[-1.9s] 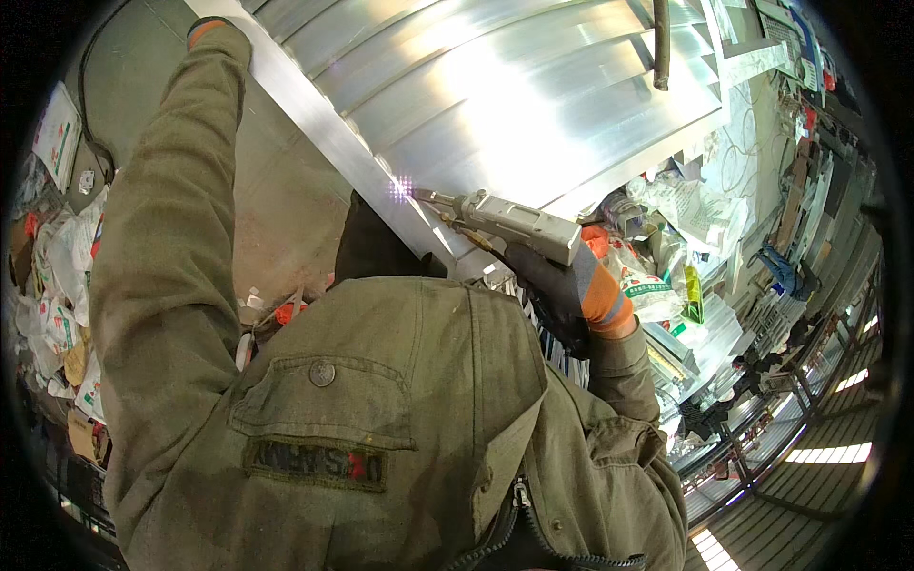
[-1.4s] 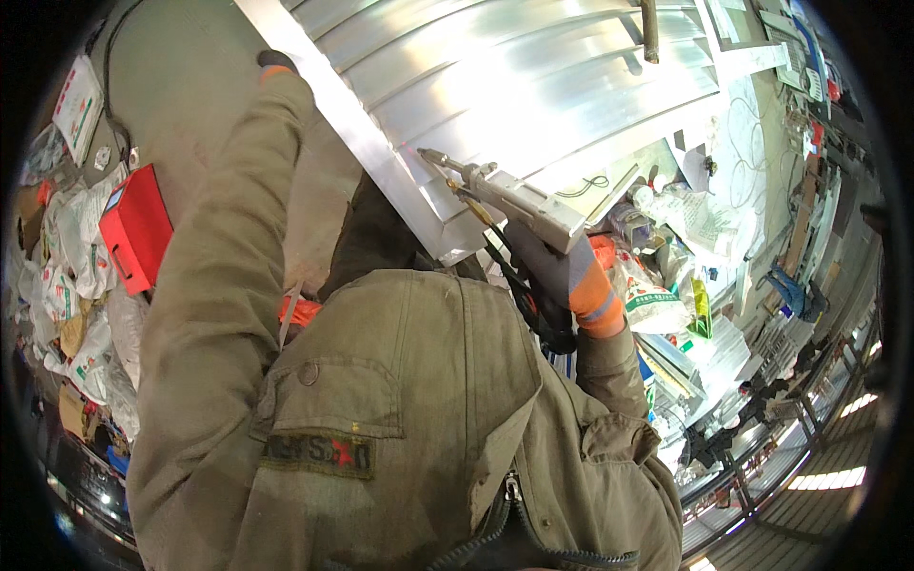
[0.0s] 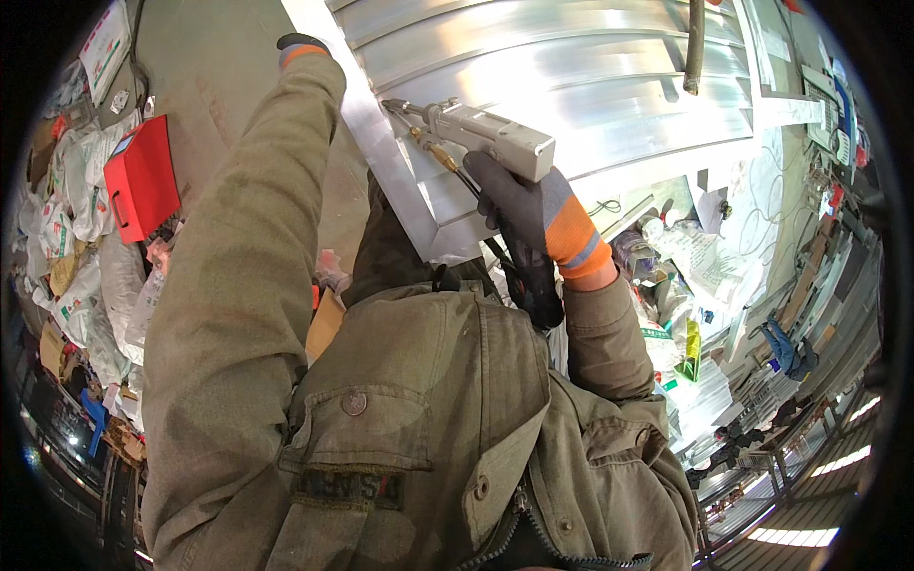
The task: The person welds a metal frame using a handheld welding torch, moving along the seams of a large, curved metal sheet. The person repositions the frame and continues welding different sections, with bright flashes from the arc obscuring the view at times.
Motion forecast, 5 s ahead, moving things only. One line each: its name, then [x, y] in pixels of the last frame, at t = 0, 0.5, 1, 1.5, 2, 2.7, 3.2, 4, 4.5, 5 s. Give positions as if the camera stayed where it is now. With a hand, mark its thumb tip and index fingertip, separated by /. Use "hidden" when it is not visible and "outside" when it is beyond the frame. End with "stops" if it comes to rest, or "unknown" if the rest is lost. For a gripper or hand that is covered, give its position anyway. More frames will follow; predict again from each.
silver handheld welding torch: [488, 138] [491, 140] [499, 151] [525, 185] [510, 185] [508, 182] [512, 184] [521, 199] [525, 208] [528, 219]
thick black welding cable: [517, 288] [520, 290] [526, 297] [538, 308] [530, 308] [529, 308] [532, 310] [538, 320] [539, 327] [541, 336]
right hand: [471, 169]/[472, 174] [475, 181]/[469, 152] [486, 186]/[466, 173] [508, 217]/[501, 205] [497, 220]/[492, 204] [498, 231]/[486, 202] [502, 220]/[494, 195] [511, 230]/[498, 211] [513, 238]/[501, 217] [514, 253]/[504, 232]

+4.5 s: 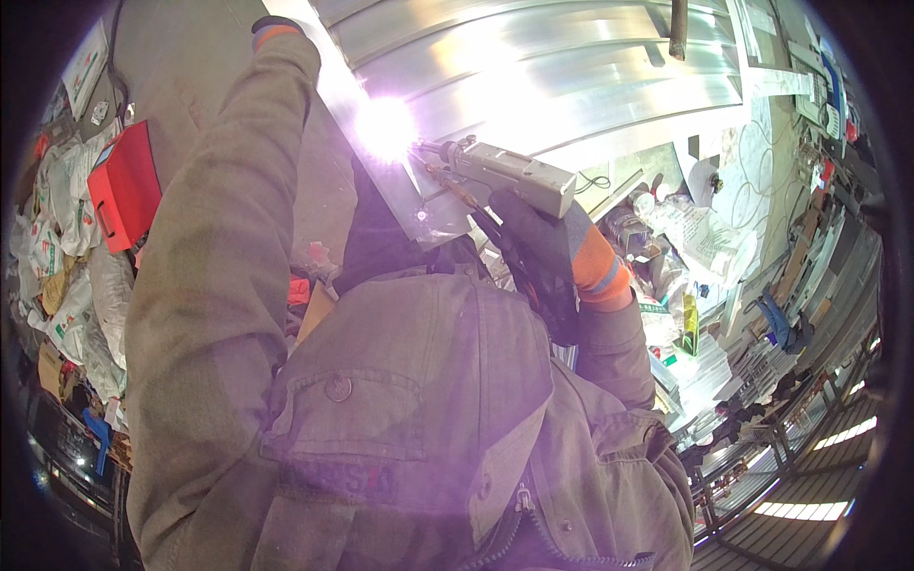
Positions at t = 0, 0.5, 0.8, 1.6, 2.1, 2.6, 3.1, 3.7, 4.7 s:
silver handheld welding torch: [513, 173] [517, 184] [519, 192] [512, 202] [512, 199] [513, 199] [517, 204] [522, 213] [530, 231]
thick black welding cable: [536, 297] [539, 307] [539, 312] [534, 316] [536, 315] [538, 315] [541, 320] [544, 327] [549, 337]
right hand: [502, 203]/[489, 184] [504, 220]/[492, 200] [510, 223]/[499, 214] [502, 231]/[497, 221] [500, 229]/[496, 216] [503, 227]/[495, 220] [509, 236]/[501, 222] [515, 239]/[506, 233] [522, 266]/[513, 247]

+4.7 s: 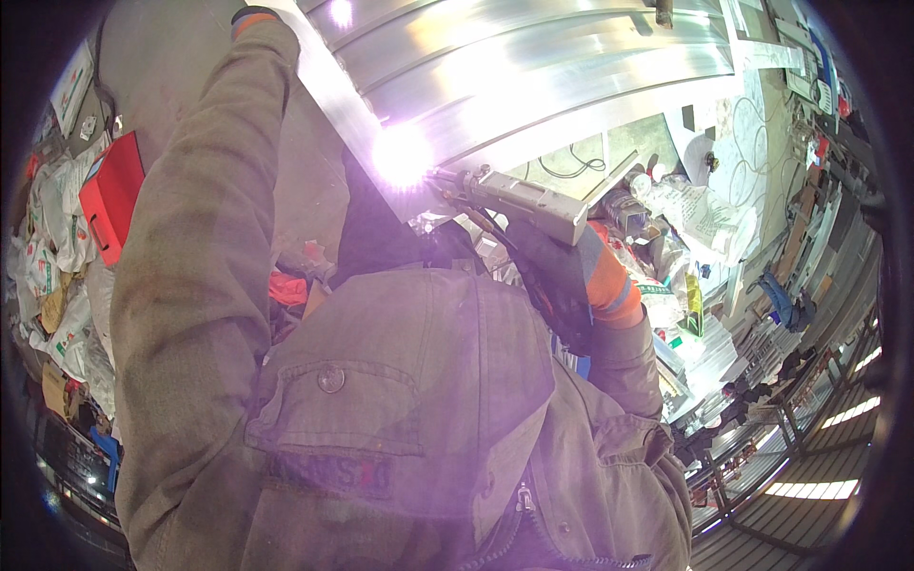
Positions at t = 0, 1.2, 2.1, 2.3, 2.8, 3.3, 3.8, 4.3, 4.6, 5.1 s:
silver handheld welding torch: [526, 201] [487, 283] [425, 334] [418, 326] [421, 305] [421, 300] [422, 299] [423, 302] [422, 304] [420, 309]
thick black welding cable: [554, 314] [387, 243] [353, 254] [347, 266] [349, 269] [349, 266] [350, 266] [350, 271] stops
right hand: [520, 239]/[509, 220] [454, 309]/[462, 295] [396, 348]/[407, 334] [388, 336]/[400, 322] [387, 315]/[401, 302] [391, 309]/[403, 296] [392, 310]/[402, 295] [391, 312]/[400, 298] [390, 315]/[400, 300] [387, 320]/[396, 305]

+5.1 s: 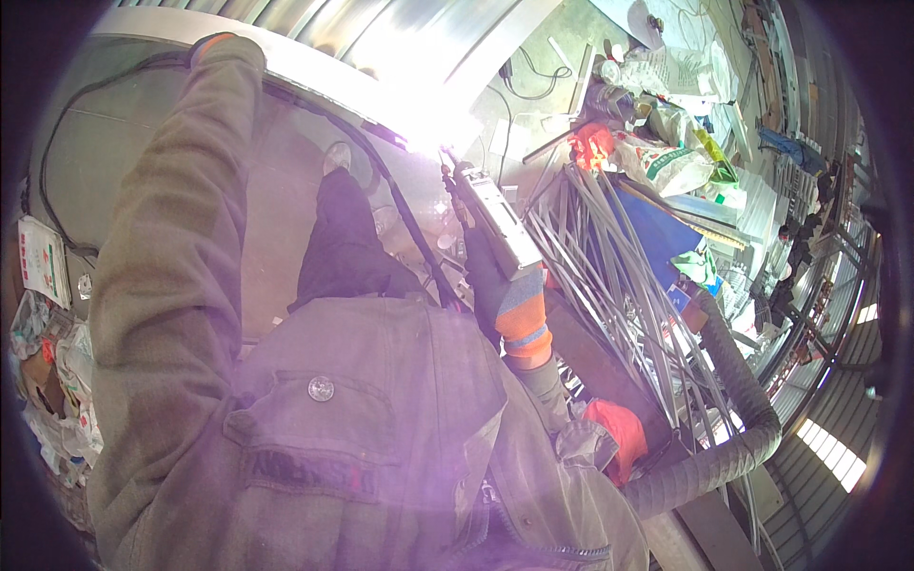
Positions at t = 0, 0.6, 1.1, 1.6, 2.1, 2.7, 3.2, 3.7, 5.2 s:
silver handheld welding torch: [494, 217] [496, 223] [494, 228] [494, 232] [495, 238] [495, 242] [504, 231] [497, 205] [497, 216]
right hand: [468, 242]/[469, 228] [469, 247]/[469, 232] [470, 248]/[469, 233] [471, 253]/[470, 242] [473, 260]/[474, 246] [474, 267]/[476, 252] [477, 257]/[480, 245] [470, 230]/[475, 218] [471, 233]/[470, 223]

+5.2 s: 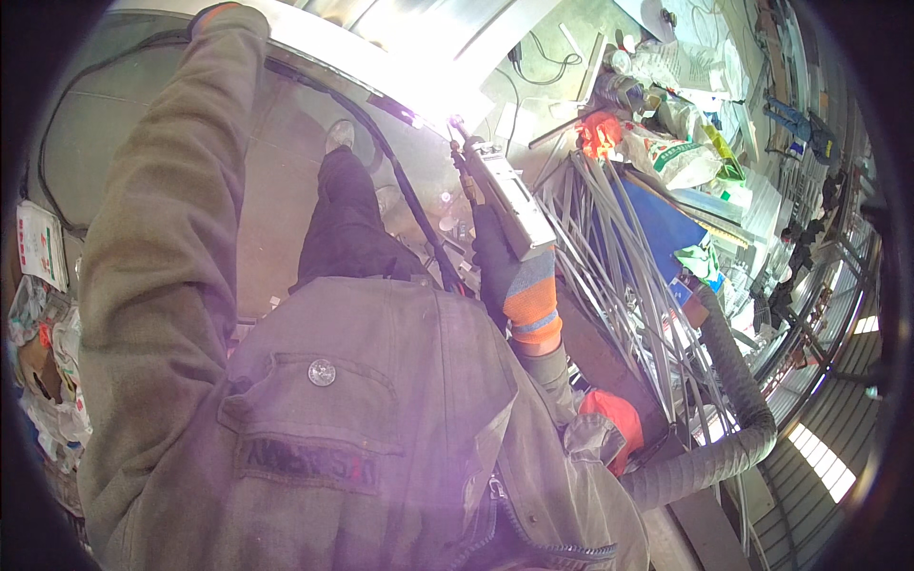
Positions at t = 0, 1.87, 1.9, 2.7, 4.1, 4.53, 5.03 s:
silver handheld welding torch: [507, 196] [658, 264] [673, 273] [749, 216] [784, 212] [746, 46] hidden
thick black welding cable: [414, 204] [448, 244] [450, 244] [434, 238] [652, 8] outside [595, 20]
left hand: [253, 39]/[242, 32] [271, 88]/[267, 78] [278, 97]/[274, 87] [362, 156]/[359, 149] outside unknown
right hand: [480, 212]/[478, 202] [621, 283]/[596, 263] [648, 293]/[623, 263] [759, 264]/[743, 222] [782, 207]/[781, 190] [751, 60]/[738, 44] unknown

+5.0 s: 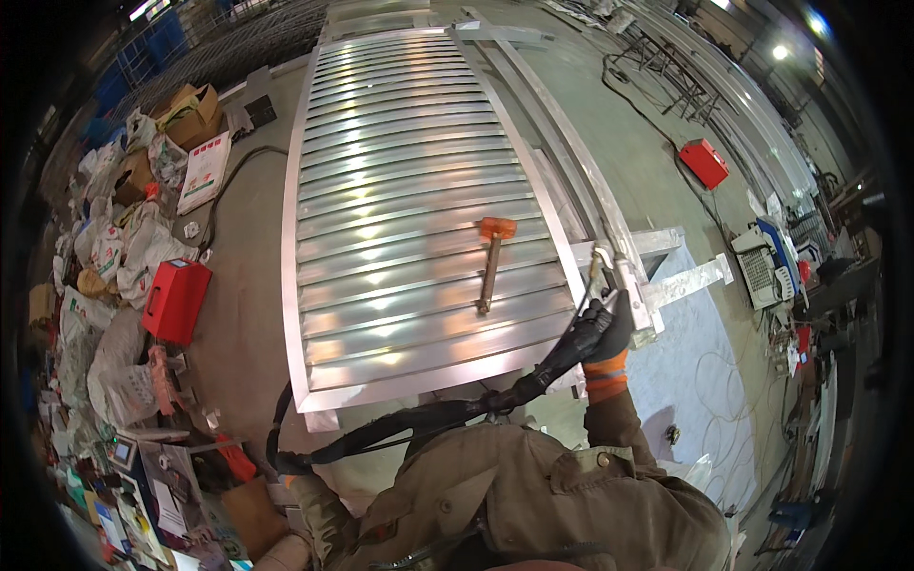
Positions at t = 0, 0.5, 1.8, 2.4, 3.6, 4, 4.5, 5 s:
silver handheld welding torch: [628, 290] [709, 267] [651, 350] [640, 340] stops
thick black welding cable: [428, 415] [531, 407] [646, 388] [642, 379] stops
left hand: [277, 441]/[280, 432] [411, 426]/[410, 427] [425, 345]/[402, 352] [420, 349]/[398, 355] [417, 349]/[394, 352] [416, 348]/[392, 352] [410, 350]/[386, 353] [408, 350]/[383, 354]
right hand: [617, 301]/[611, 290] [688, 288]/[686, 274] [653, 371]/[647, 359] [642, 355]/[636, 345] [640, 355]/[636, 348] [642, 356]/[637, 349] stops

